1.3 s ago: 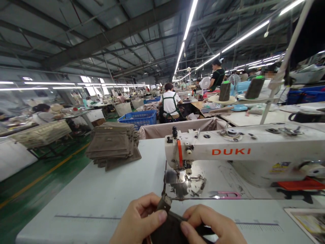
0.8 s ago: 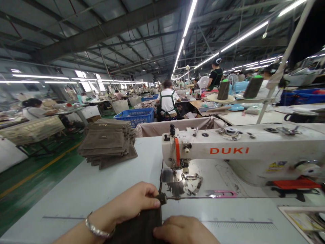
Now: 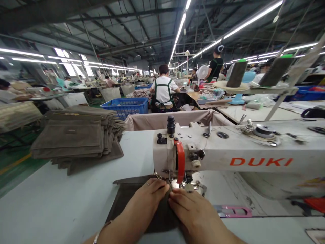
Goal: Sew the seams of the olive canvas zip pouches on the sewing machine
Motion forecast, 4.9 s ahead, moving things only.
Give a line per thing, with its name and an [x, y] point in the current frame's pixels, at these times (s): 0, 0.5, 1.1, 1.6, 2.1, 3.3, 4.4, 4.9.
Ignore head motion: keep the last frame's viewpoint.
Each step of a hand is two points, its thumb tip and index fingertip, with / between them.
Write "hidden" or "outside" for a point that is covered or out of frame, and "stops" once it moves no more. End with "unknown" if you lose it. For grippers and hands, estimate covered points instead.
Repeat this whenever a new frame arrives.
olive canvas zip pouch: [142, 205] [142, 203] [142, 202] [143, 201] [143, 203] [146, 187] stops
left hand: [160, 197]/[172, 190] [157, 196]/[172, 190] [161, 199]/[173, 192] [164, 216]/[175, 205] unknown
right hand: [174, 211]/[167, 202] [174, 211]/[167, 204] [174, 212]/[167, 206] [192, 193]/[191, 190] [182, 230]/[174, 234] [187, 215]/[176, 218] [175, 205]/[172, 207] [179, 215]/[173, 218]

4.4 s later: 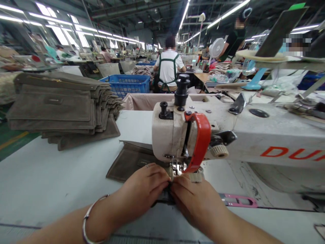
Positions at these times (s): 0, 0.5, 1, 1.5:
left hand: [167, 183]/[173, 184] [170, 196]/[171, 200] [171, 197]/[172, 202] [168, 196]/[172, 201]
right hand: [175, 191]/[171, 191] [178, 200]/[171, 202] [182, 200]/[174, 205] [187, 197]/[171, 192]

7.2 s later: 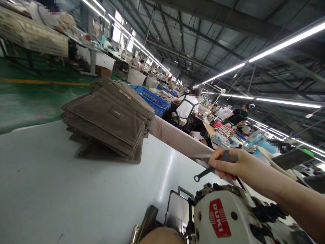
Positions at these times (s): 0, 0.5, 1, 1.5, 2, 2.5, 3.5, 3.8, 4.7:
black wrench: [216, 166] [212, 177] [216, 183] [217, 185] [205, 177] [207, 172] [206, 176] [205, 177] [201, 177]
right hand: [211, 161]/[212, 168] [209, 174]/[214, 178] [218, 178]/[219, 180] [220, 182]/[217, 182] [196, 169]/[212, 173] [196, 163]/[214, 166] [197, 166]/[213, 167] [197, 167]/[213, 166] [192, 173]/[201, 168]

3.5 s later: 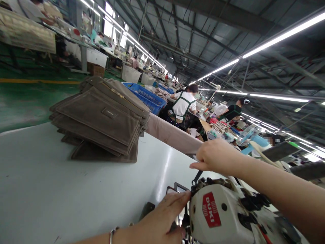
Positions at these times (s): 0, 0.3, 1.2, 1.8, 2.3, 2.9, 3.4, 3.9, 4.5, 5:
olive canvas zip pouch: [147, 211] [147, 211] [147, 211] [147, 211] [147, 211] [147, 211] outside outside outside outside
black wrench: [200, 172] [200, 172] [196, 173] [203, 181] [209, 162] outside outside stops
left hand: [178, 235]/[198, 196] [177, 237]/[197, 196] [178, 232]/[194, 194] [177, 230]/[193, 193] [175, 222]/[183, 192] [182, 240]/[185, 215] outside outside outside outside
right hand: [192, 163]/[207, 162] [192, 164]/[207, 162] [187, 169]/[196, 165] [204, 178]/[212, 184] [229, 172]/[219, 170] outside outside outside outside outside

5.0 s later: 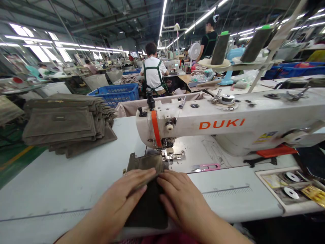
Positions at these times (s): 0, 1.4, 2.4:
left hand: [140, 190]/[155, 173] [155, 171]/[164, 162] [156, 213]/[164, 209]
right hand: [163, 201]/[156, 186] [163, 196]/[160, 169] [172, 217]/[168, 221]

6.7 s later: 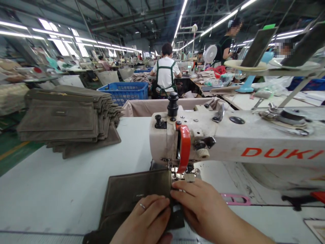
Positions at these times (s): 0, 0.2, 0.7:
olive canvas zip pouch: [138, 200] [140, 198] [140, 177]
left hand: [171, 231]/[173, 212] [170, 221]/[174, 208] [170, 195]/[174, 184]
right hand: [187, 202]/[171, 197] [187, 202]/[170, 195] [185, 193]/[170, 179]

